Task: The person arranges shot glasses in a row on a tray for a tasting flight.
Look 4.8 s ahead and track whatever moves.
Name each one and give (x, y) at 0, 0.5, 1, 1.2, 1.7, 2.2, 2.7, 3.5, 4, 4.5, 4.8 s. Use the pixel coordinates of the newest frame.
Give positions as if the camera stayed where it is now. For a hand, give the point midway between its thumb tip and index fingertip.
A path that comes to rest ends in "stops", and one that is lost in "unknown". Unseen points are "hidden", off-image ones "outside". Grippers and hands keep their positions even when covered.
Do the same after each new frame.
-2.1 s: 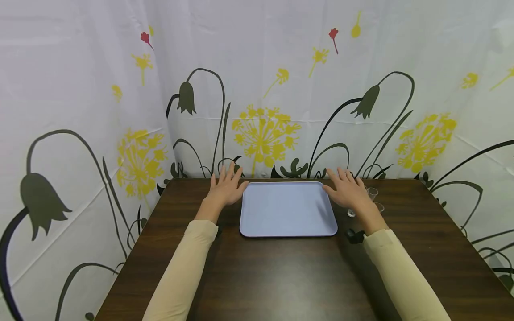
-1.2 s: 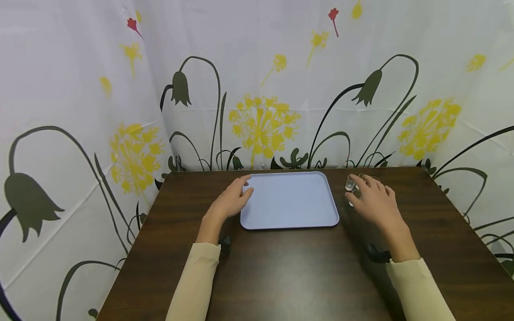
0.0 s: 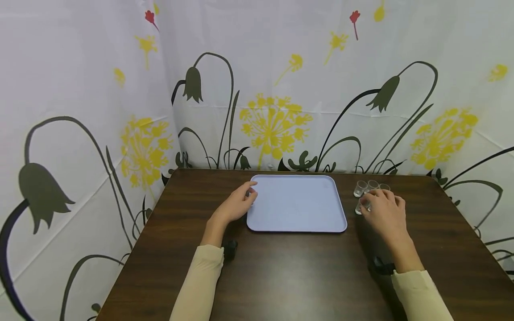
clear shot glass: (361, 206) (359, 206) (359, 203) (356, 202) (343, 193) (324, 186) (304, 187) (280, 186) (270, 191) (266, 194) (265, 194)
left hand: (248, 187) (247, 187) (246, 185) (244, 186) (241, 198) (241, 205) (242, 201) stops
right hand: (349, 205) (349, 205) (349, 198) (346, 197) (333, 190) (314, 181) (293, 181) (268, 182) (258, 186) (254, 189) (253, 189)

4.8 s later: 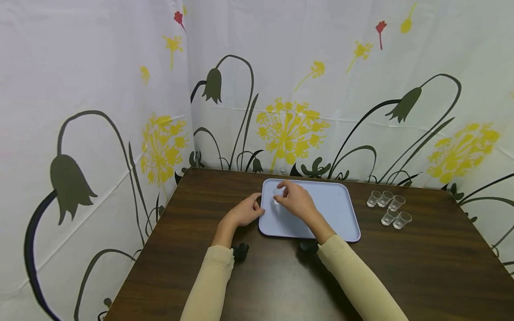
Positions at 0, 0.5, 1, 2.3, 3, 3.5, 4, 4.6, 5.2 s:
clear shot glass: (390, 217) (390, 217) (390, 217) (390, 217) (390, 217) (389, 218) (389, 217) (388, 214) (380, 204)
right hand: (266, 192) (265, 193) (279, 194) (351, 196) (373, 201) (380, 207) (379, 211) (378, 208) (370, 197)

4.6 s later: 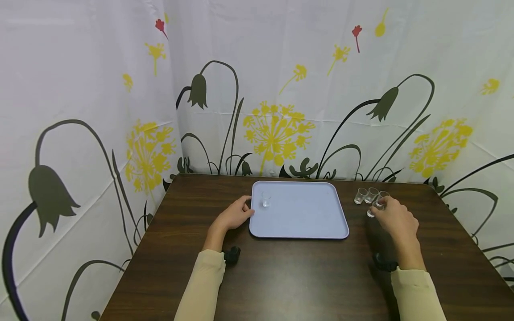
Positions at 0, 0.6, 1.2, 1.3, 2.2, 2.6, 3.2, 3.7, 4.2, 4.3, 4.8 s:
clear shot glass: (373, 210) (365, 200) (352, 194) (350, 194) (324, 194) (310, 194) (298, 196) (288, 197) (283, 200) (282, 200) (279, 200)
right hand: (364, 205) (356, 194) (342, 187) (339, 187) (316, 189) (305, 190) (288, 191) (276, 193) (271, 196) stops

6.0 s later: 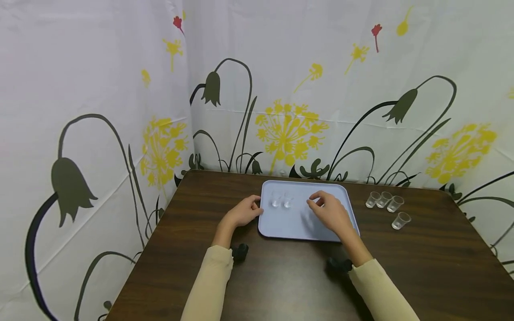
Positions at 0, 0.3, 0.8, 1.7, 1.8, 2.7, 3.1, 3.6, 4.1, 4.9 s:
clear shot glass: (401, 220) (401, 220) (401, 220) (401, 220) (401, 220) (400, 220) (401, 220) (403, 214) (401, 208) (380, 198)
right hand: (298, 199) (311, 196) (343, 190) (391, 198) (392, 200) (390, 215) (388, 219) (391, 212) (388, 205) (367, 195)

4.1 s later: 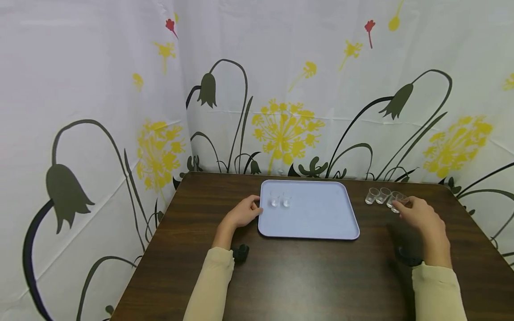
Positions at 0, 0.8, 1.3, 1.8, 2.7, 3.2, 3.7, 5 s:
clear shot glass: (399, 204) (378, 194) (359, 195) (347, 192) (320, 196) (310, 198) (304, 199) (299, 200)
right hand: (387, 202) (366, 192) (347, 193) (335, 190) (307, 192) (298, 196) (292, 199) (289, 199)

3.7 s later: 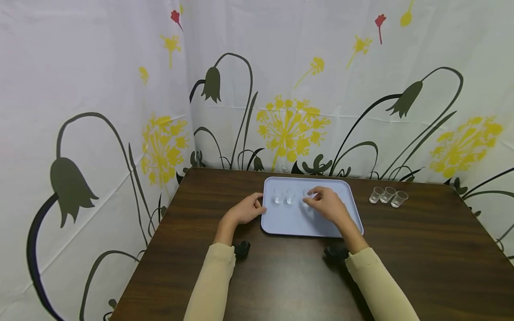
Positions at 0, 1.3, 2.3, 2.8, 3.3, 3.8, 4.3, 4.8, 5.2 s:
right hand: (295, 197) (292, 197) (321, 200) (344, 189) (360, 186) (363, 190) stops

